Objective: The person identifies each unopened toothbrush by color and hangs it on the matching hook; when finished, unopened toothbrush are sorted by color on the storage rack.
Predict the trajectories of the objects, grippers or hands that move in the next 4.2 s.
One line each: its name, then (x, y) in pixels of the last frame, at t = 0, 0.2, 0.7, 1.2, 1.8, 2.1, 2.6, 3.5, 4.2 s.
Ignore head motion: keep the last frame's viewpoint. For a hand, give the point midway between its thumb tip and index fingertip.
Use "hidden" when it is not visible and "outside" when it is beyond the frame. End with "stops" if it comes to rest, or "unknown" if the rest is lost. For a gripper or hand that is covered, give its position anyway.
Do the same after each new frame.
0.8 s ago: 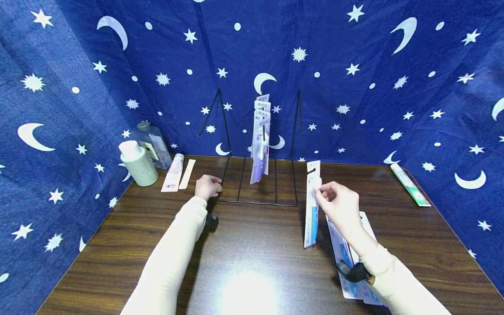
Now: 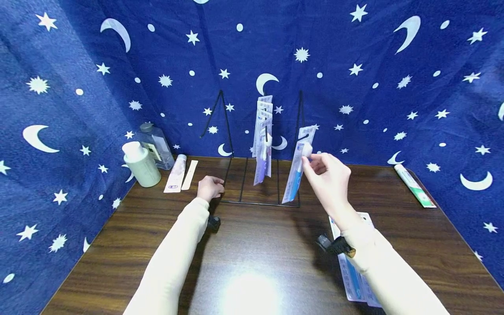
packaged blue toothbrush: (298, 164) (296, 161) (294, 149) (293, 137) (296, 135) stops
packaged blue toothbrush: (346, 260) (346, 260) (346, 260) (346, 260) (346, 260) (346, 260) (346, 260) (347, 255) (344, 236)
right hand: (308, 159) (305, 155) (301, 143) (301, 131) (302, 134) (314, 154) (329, 192) (342, 234) (342, 214)

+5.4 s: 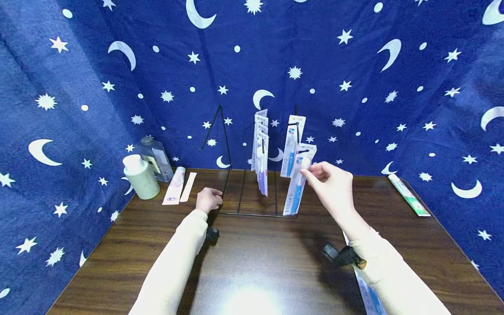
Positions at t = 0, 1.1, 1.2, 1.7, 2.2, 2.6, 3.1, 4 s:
packaged blue toothbrush: (298, 180) (290, 164) (290, 160) (292, 153) stops
packaged blue toothbrush: (365, 289) (365, 289) (365, 289) (365, 289) (365, 289) (365, 289) (367, 269) (360, 256)
right hand: (306, 172) (297, 154) (296, 151) (300, 145) (321, 169) (343, 206) (358, 244) (357, 234)

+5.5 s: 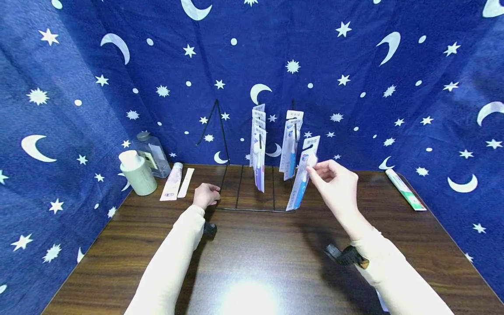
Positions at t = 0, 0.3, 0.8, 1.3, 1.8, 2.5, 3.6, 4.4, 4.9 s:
packaged blue toothbrush: (302, 173) (293, 169) (290, 163) (287, 154) stops
packaged blue toothbrush: (383, 302) (383, 302) (383, 302) (383, 302) (383, 302) (383, 302) (376, 262) (374, 258) (371, 244)
right hand: (312, 169) (300, 165) (296, 157) (294, 149) (305, 160) (339, 196) (369, 236) (369, 236) (371, 223)

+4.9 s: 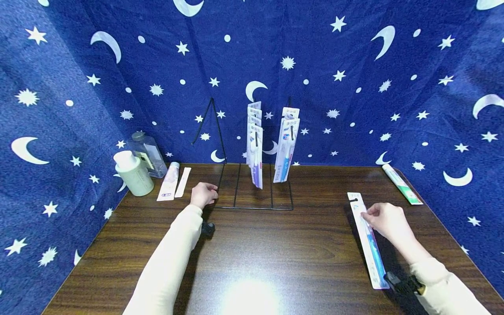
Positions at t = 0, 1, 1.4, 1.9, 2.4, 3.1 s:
packaged blue toothbrush: (369, 241) (353, 200) (332, 189) (301, 174) (283, 165) (281, 158)
right hand: (368, 219) (369, 198) (349, 185) (316, 168) (297, 159) (291, 153)

